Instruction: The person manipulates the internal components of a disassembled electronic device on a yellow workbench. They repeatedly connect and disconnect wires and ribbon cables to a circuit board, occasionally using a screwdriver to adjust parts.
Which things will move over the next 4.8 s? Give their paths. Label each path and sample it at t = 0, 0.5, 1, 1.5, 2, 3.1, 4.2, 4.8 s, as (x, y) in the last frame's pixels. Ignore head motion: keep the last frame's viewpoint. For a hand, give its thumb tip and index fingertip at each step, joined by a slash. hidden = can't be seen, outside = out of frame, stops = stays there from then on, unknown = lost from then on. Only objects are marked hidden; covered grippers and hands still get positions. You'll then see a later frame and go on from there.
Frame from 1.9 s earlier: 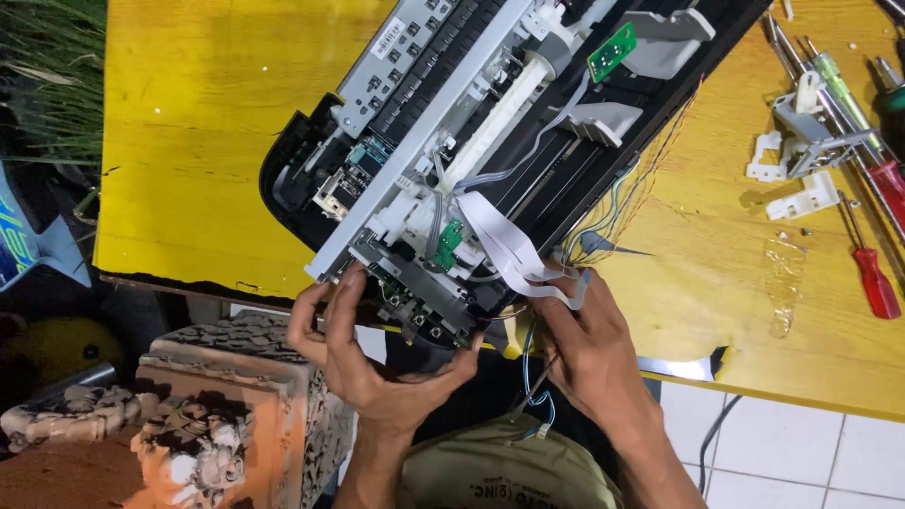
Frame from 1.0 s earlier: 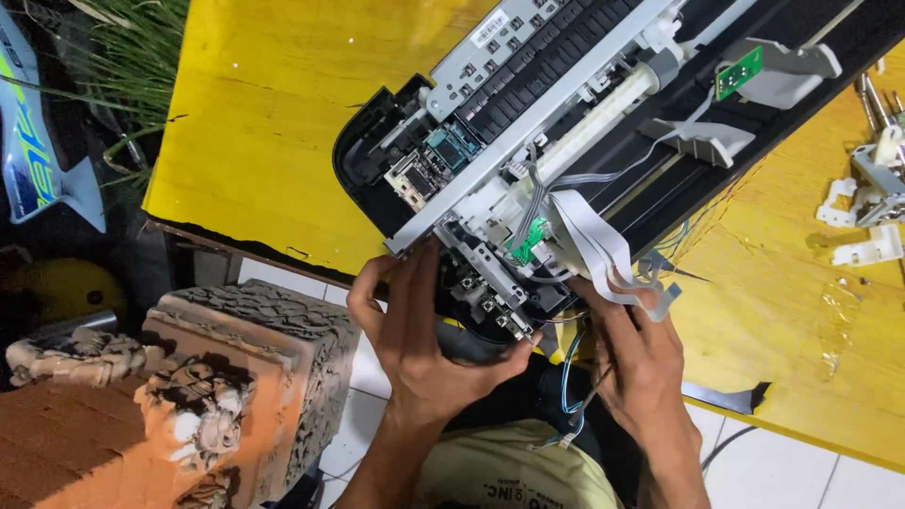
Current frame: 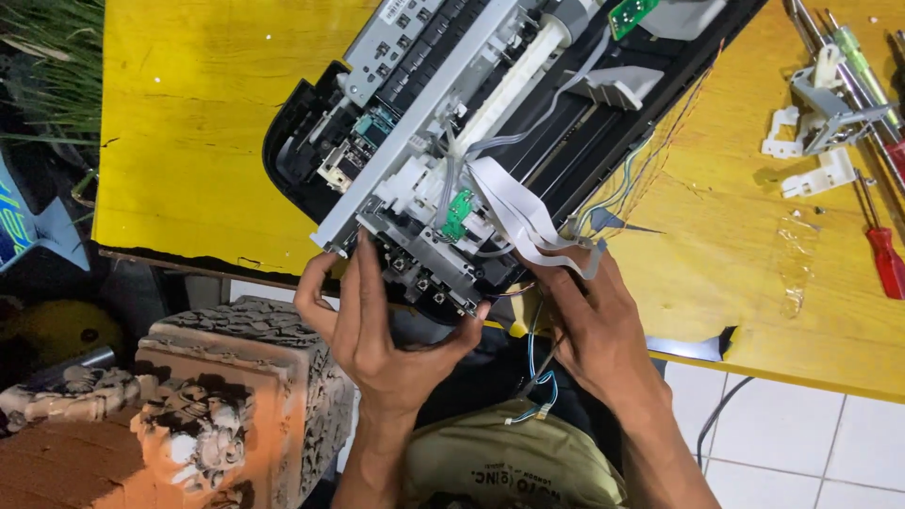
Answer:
disassembled printer chassis: (502, 106) (498, 110) (506, 123) (509, 122) (524, 122) (514, 96) stops
small clear-handled tester screwdriver: (544, 366) (538, 372) (552, 384) (551, 378) (552, 387) (544, 364) stops
left hand: (486, 303)/(362, 235) (489, 309)/(369, 239) (491, 312)/(371, 253) (483, 300)/(372, 256) (493, 304)/(383, 244) (485, 288)/(375, 239) (494, 299)/(346, 224) (481, 303)/(391, 219)
right hand: (554, 300)/(529, 257) (575, 302)/(532, 256) (570, 300)/(536, 264) (578, 299)/(534, 260) (576, 293)/(541, 264) (572, 304)/(537, 268) (557, 295)/(535, 268) (552, 296)/(536, 266)

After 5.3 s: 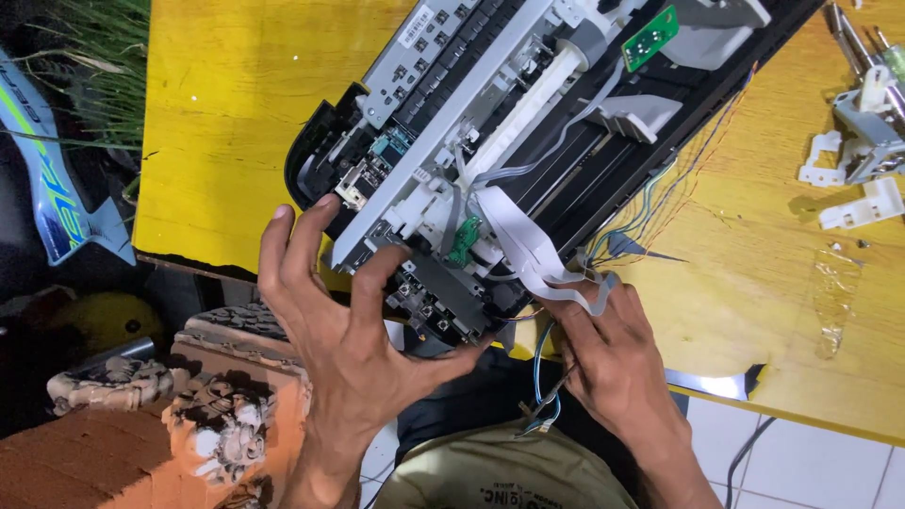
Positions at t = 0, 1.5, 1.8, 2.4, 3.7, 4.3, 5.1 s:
disassembled printer chassis: (523, 120) (523, 131) (524, 132) (532, 130) (539, 132) (535, 129) (518, 125)
small clear-handled tester screwdriver: (557, 387) (621, 411) (618, 381) (690, 349) (715, 315) stops
left hand: (493, 325)/(403, 248) (415, 328)/(341, 248) (416, 329)/(341, 248) (422, 334)/(346, 245) (415, 290)/(415, 255) (414, 326)/(417, 252) (408, 356)/(406, 265)
right hand: (579, 316)/(543, 289) (582, 384)/(580, 354) (600, 396)/(594, 354) (685, 356)/(677, 325) (510, 388)/(483, 300) (502, 384)/(451, 301) (489, 366)/(449, 269)

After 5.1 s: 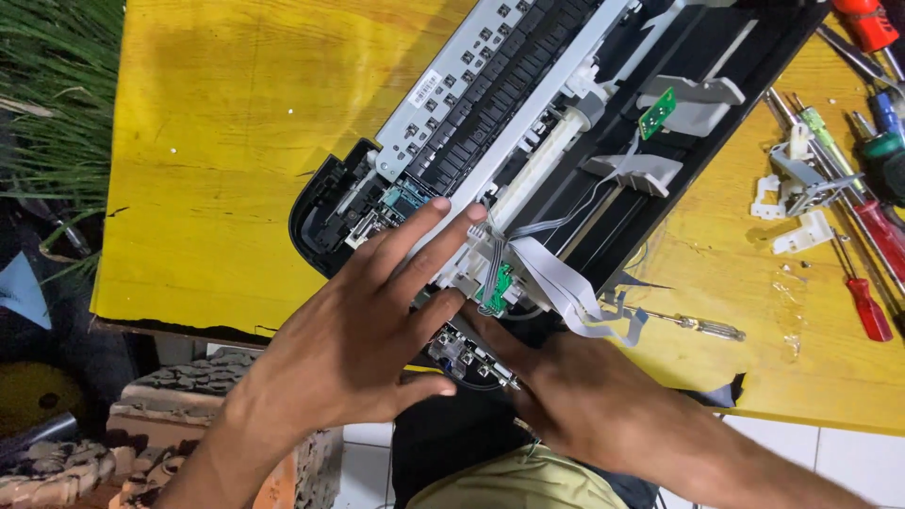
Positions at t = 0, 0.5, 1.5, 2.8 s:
disassembled printer chassis: (537, 170) (535, 177) (491, 180) (483, 177)
left hand: (473, 396)/(448, 306) (473, 372)/(431, 332) (539, 368)/(464, 368) (499, 316)/(503, 280)
right hand: (514, 397)/(464, 304) (591, 326)/(646, 233) (592, 259)/(646, 163) (563, 321)/(571, 291)

